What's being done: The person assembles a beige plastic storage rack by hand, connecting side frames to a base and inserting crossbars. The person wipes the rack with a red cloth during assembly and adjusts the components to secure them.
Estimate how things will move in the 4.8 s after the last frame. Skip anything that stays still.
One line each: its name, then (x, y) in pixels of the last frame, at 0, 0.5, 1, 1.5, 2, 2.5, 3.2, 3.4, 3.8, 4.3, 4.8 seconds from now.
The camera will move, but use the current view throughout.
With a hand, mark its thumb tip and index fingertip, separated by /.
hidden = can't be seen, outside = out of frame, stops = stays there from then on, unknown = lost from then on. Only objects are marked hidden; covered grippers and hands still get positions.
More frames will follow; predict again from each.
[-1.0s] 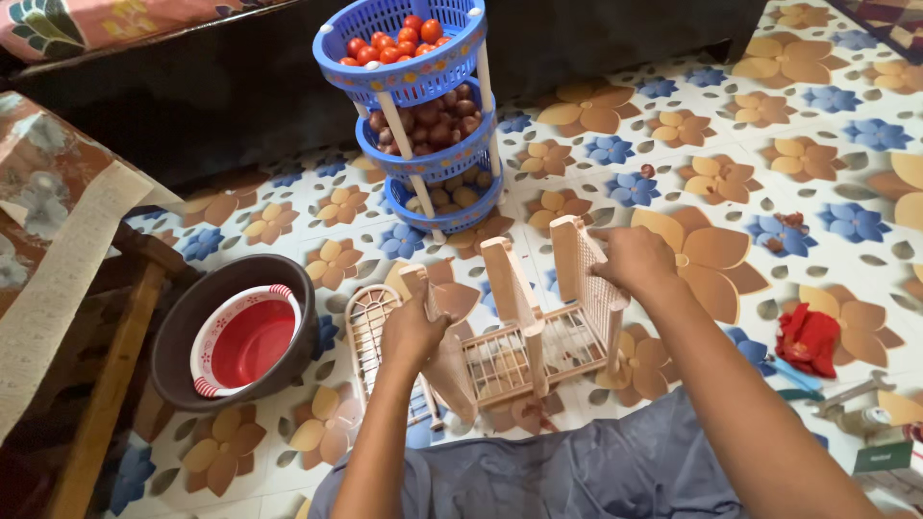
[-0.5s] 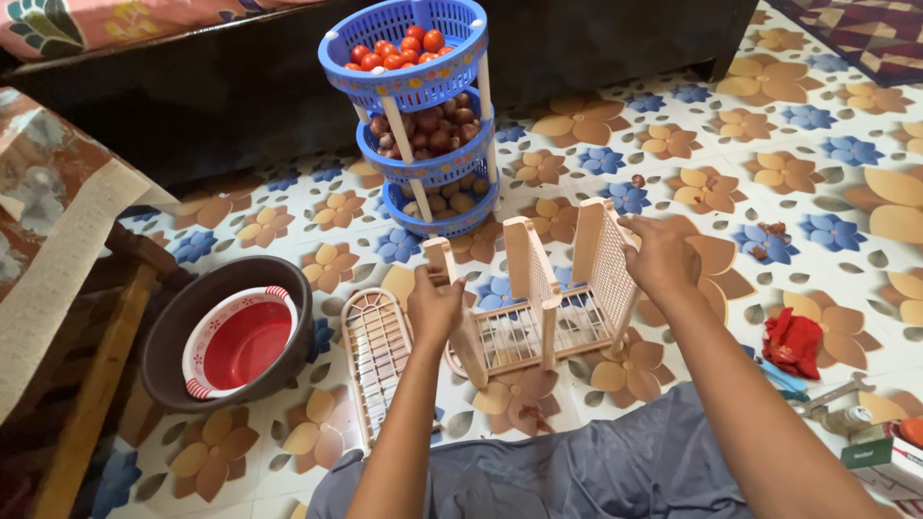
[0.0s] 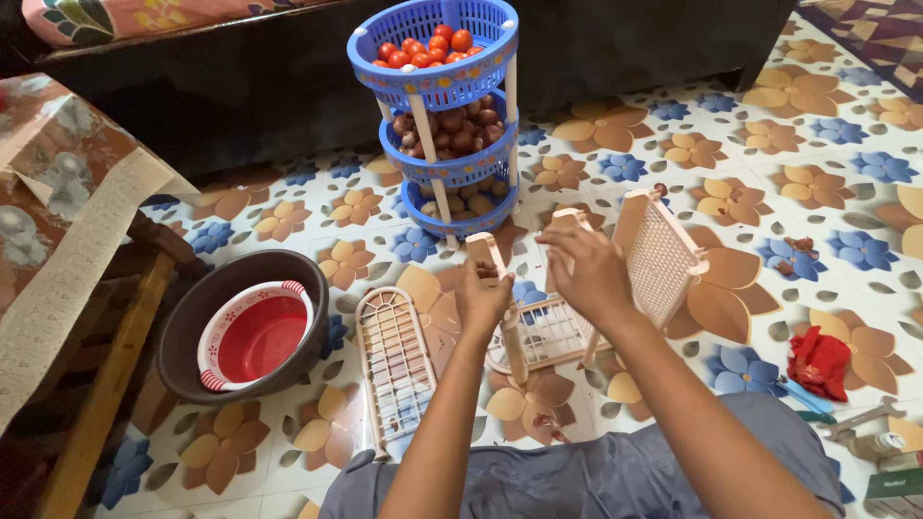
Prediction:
beige arched grid side frame: (397, 366) (397, 366) (397, 366) (395, 360) (394, 352) (392, 328) (479, 298) (517, 273) (549, 251) (564, 248) (584, 224)
left hand: (511, 276)/(489, 269) (425, 288)/(418, 286) (355, 352)/(343, 352) (373, 367)/(353, 378) (375, 365)/(368, 386) (356, 337)/(365, 338) (449, 321)/(447, 319) (490, 300)/(483, 296) (531, 279)/(518, 277) (519, 273)/(517, 267) (465, 270)/(470, 272)
right hand: (551, 253)/(541, 241) (478, 277)/(467, 273) (416, 321)/(409, 315) (441, 362)/(445, 352) (430, 362)/(432, 338) (431, 328)/(430, 303) (566, 289)/(565, 264) (644, 268)/(646, 245) (722, 267)/(685, 267) (690, 251)/(676, 248) (730, 236)/(713, 224)

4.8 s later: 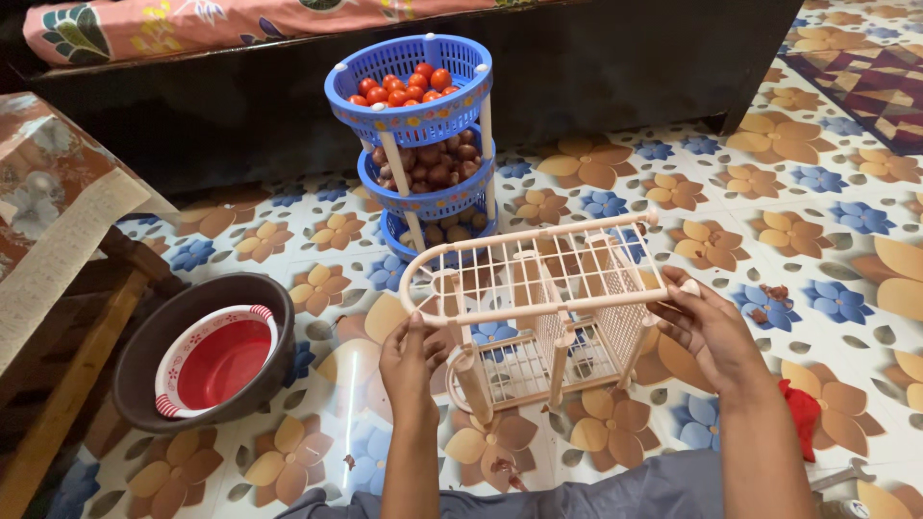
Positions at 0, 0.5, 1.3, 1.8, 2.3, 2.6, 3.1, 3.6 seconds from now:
beige arched grid side frame: (537, 274) (546, 293) (551, 299) (544, 298) (526, 287) (520, 289) (526, 291) (530, 292)
left hand: (413, 319)/(421, 320) (446, 333)/(444, 338) (462, 346)/(455, 351) (457, 343)/(451, 344) (433, 325)/(434, 324) (429, 329)/(427, 325) (437, 333)/(435, 335) (444, 336)/(444, 341)
right hand: (681, 292)/(666, 277) (677, 284)/(672, 277) (657, 290)/(681, 282) (585, 311)/(600, 291) (561, 326)/(548, 310) (549, 330)/(541, 312) (553, 333)/(549, 314) (562, 334)/(555, 317)

